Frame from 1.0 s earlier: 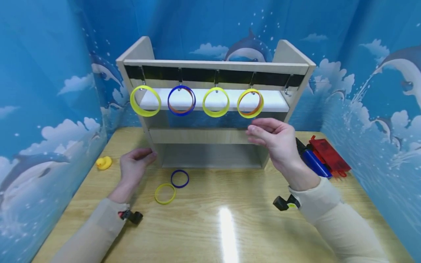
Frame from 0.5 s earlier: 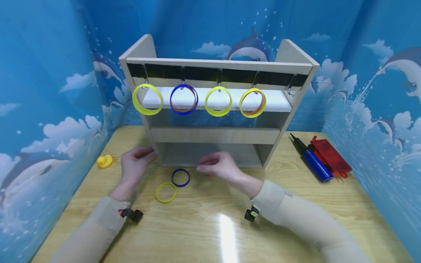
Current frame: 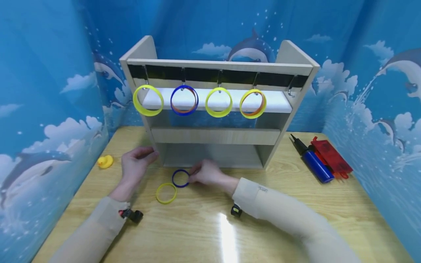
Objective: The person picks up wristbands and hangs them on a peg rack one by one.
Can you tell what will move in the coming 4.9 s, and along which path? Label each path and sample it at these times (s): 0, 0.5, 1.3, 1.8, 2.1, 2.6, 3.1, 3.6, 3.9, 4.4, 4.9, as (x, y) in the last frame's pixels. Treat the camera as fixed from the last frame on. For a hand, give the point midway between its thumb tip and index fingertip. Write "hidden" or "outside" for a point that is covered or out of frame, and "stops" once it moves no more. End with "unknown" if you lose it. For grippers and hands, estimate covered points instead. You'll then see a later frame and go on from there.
blue wristband: (181, 178) (180, 180) (181, 181) (182, 179) (188, 177) (238, 154) (297, 104) (284, 108) stops
right hand: (188, 179) (186, 180) (186, 179) (188, 175) (196, 173) (249, 150) (312, 105) (295, 113) (294, 113) (293, 112) (285, 125)

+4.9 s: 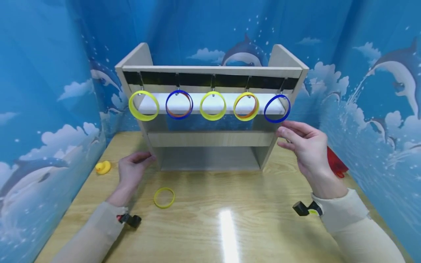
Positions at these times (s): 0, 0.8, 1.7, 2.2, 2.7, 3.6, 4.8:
yellow wristband: (164, 197) (164, 197) (164, 198) (165, 200) (166, 199) (203, 186) (281, 107)
right hand: (278, 126) (175, 191) (169, 194) (169, 191) (171, 191) (211, 176) (296, 105)

